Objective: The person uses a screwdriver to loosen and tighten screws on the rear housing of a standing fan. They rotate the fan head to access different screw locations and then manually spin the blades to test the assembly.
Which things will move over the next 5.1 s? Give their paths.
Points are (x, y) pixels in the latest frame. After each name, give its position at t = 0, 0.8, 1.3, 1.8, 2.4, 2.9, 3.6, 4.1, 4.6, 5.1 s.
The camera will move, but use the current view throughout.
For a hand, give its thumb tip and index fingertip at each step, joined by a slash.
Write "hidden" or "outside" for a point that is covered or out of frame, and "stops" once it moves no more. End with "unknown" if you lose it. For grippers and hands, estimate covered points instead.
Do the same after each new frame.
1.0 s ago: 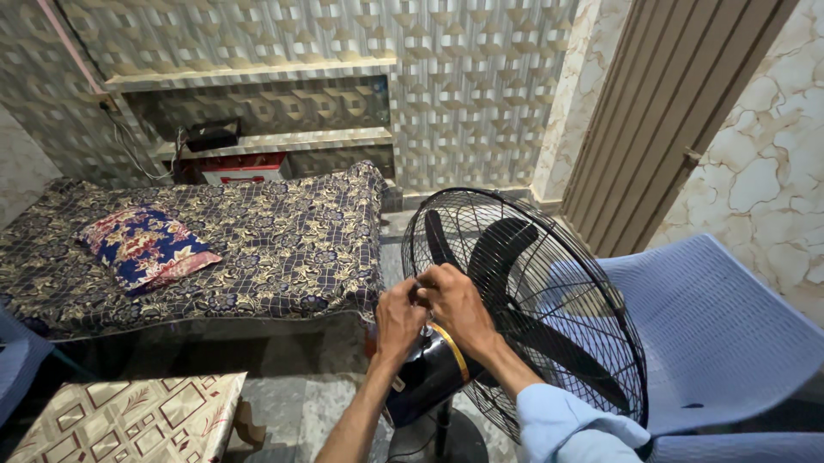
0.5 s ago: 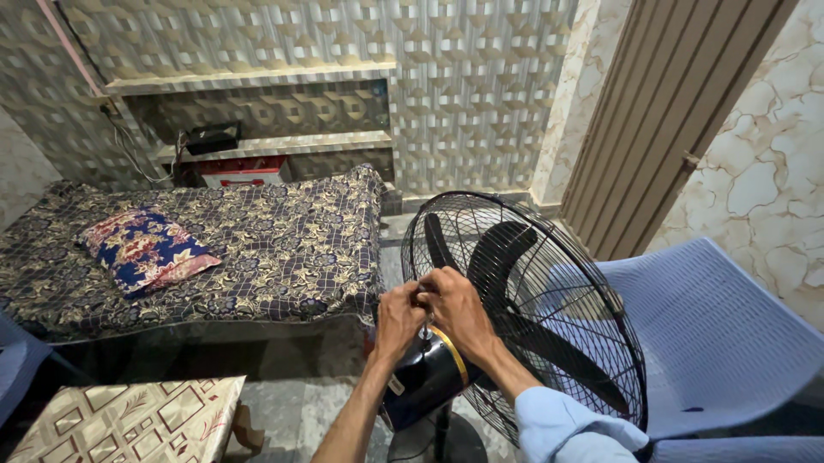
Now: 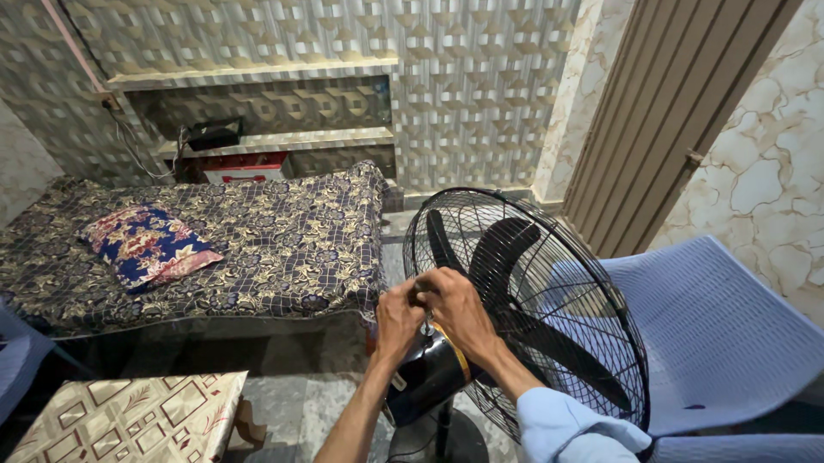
left hand: (423, 294)/(423, 283) (428, 291)/(431, 285) (425, 293)/(425, 284) (429, 290)/(428, 281) (427, 294)/(426, 283) (426, 295)/(427, 283) (427, 299)/(424, 291) (423, 301)/(420, 286) (431, 290)/(428, 276) (432, 285)/(433, 265)
right hand: (425, 295)/(422, 284) (425, 292)/(431, 283) (428, 291)/(425, 278) (422, 287)/(435, 280) (425, 288)/(431, 278) (422, 291)/(432, 282) (422, 295)/(424, 275) (419, 299)/(417, 277) (437, 284)/(437, 279) (477, 272)/(445, 278)

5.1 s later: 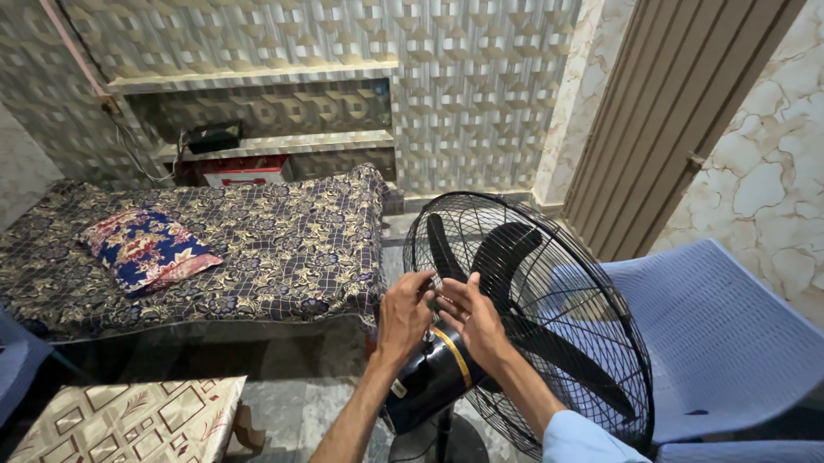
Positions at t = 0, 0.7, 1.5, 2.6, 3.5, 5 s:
left hand: (431, 291)/(432, 271) (430, 290)/(433, 283) (445, 295)/(423, 265) (358, 271)/(416, 234) (437, 242)/(430, 227) (354, 265)/(411, 231)
right hand: (477, 278)/(444, 283) (475, 274)/(442, 281) (492, 272)/(457, 275) (551, 267)/(481, 235) (479, 251)/(476, 233) (549, 265)/(489, 232)

